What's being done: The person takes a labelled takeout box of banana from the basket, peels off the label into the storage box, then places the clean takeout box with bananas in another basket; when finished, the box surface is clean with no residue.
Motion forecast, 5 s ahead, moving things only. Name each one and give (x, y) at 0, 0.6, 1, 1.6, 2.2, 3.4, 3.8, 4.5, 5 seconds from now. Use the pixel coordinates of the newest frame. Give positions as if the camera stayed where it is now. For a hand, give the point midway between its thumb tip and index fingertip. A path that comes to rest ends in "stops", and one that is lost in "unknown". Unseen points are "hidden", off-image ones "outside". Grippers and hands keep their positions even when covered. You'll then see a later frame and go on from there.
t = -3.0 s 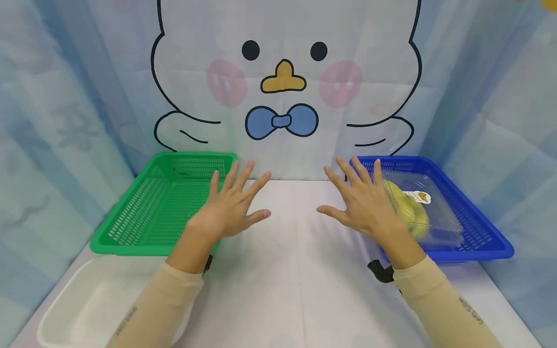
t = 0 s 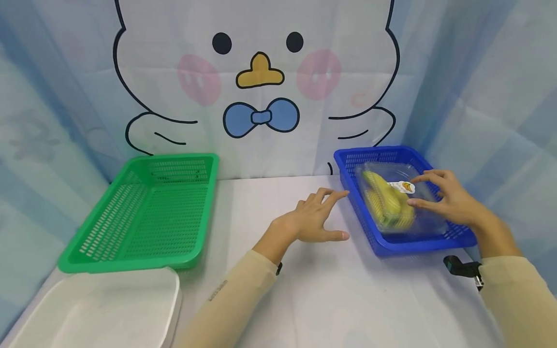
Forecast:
clear plastic box of bananas: (400, 199) (398, 198) (399, 196) (400, 197) (401, 197) (413, 193) (420, 186) (422, 182) (415, 178)
white banana label sticker: (403, 187) (402, 187) (403, 187) (402, 188) (401, 188) (413, 182) (418, 176) (422, 168) (412, 163)
left hand: (349, 212) (364, 211) (368, 207) (368, 207) (370, 210) (371, 213) (370, 212) (361, 208) (335, 198)
right hand: (410, 193) (414, 196) (414, 197) (414, 197) (414, 192) (431, 185) (439, 178) (442, 171) (433, 165)

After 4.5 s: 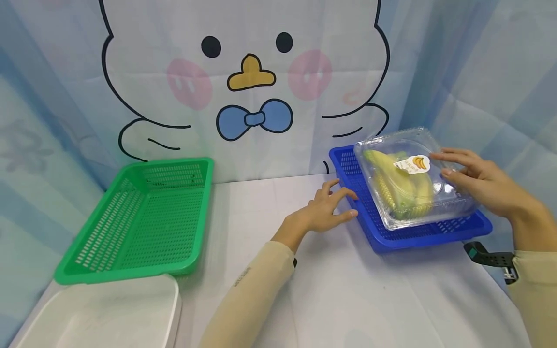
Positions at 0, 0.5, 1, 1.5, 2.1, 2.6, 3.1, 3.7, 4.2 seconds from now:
clear plastic box of bananas: (413, 179) (402, 175) (386, 176) (365, 187) (331, 202) (312, 221) (297, 238) (281, 253) (270, 252)
white banana label sticker: (414, 164) (404, 160) (389, 159) (365, 168) (331, 183) (310, 200) (292, 220) (278, 236) (270, 234)
left hand: (357, 206) (331, 197) (309, 190) (290, 189) (271, 192) (261, 203) (249, 223) (244, 240) (240, 249)
right hand: (436, 166) (427, 161) (412, 160) (387, 166) (352, 175) (328, 190) (307, 206) (288, 218) (279, 216)

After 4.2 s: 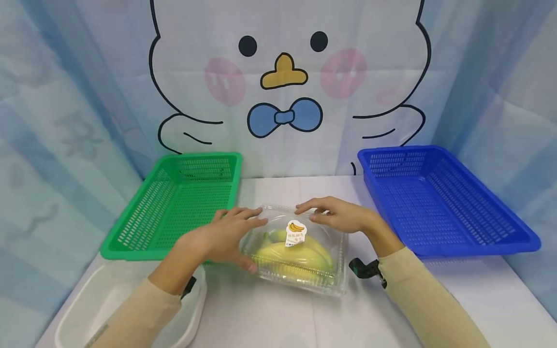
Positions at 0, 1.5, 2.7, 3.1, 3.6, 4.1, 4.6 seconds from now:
clear plastic box of bananas: (294, 249) (299, 239) (296, 235) stops
white banana label sticker: (295, 232) (299, 224) (297, 223) (297, 223) (297, 223) (294, 221) (293, 218)
right hand: (304, 215) (326, 240) (318, 223) (307, 221) (300, 227) (302, 230) (301, 222)

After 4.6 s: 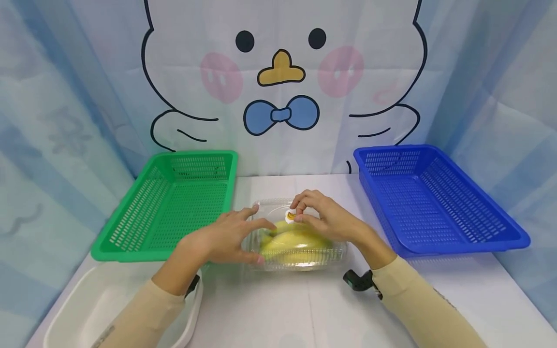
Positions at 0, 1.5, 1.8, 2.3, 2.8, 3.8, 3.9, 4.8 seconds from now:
white banana label sticker: (291, 217) (300, 194) (291, 193) (267, 200) (249, 209) (186, 238) (179, 245) (133, 291)
left hand: (272, 245) (275, 242) (271, 236) (236, 234) (208, 243) (137, 260) (132, 262) (104, 291)
right hand: (298, 221) (303, 195) (295, 196) (271, 207) (256, 215) (194, 241) (189, 247) (144, 295)

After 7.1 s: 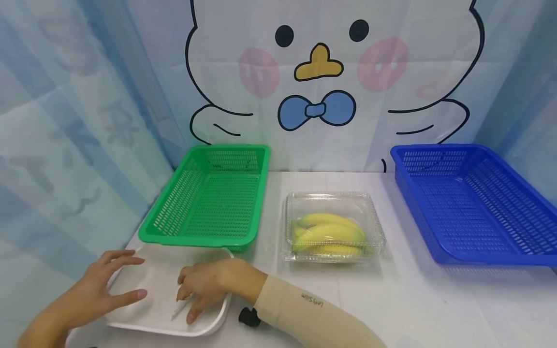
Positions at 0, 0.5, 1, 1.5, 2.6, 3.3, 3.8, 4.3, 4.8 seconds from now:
left hand: (149, 275) (147, 273) (143, 271) (140, 256) (183, 241) (243, 228) (274, 224) (294, 238) (297, 236)
right hand: (189, 311) (193, 303) (197, 294) (224, 287) (310, 244) (352, 228) (368, 218) (371, 220) (365, 229)

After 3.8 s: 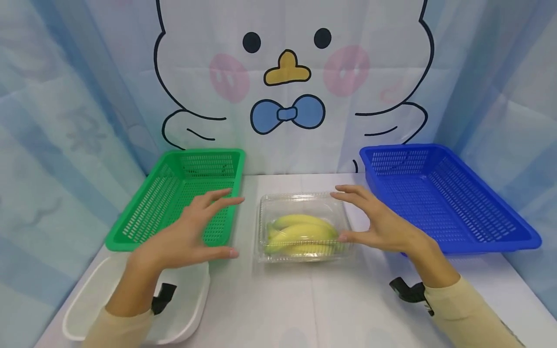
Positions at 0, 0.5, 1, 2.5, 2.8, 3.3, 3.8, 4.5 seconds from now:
clear plastic box of bananas: (304, 227) (304, 227) (304, 227) (302, 226) (302, 219) (301, 206) (288, 193) (245, 174)
left hand: (244, 224) (265, 238) (270, 237) (275, 236) (275, 229) (273, 215) (257, 201) (209, 181)
right hand: (336, 216) (340, 217) (335, 226) (331, 225) (333, 220) (337, 211) (323, 198) (281, 179)

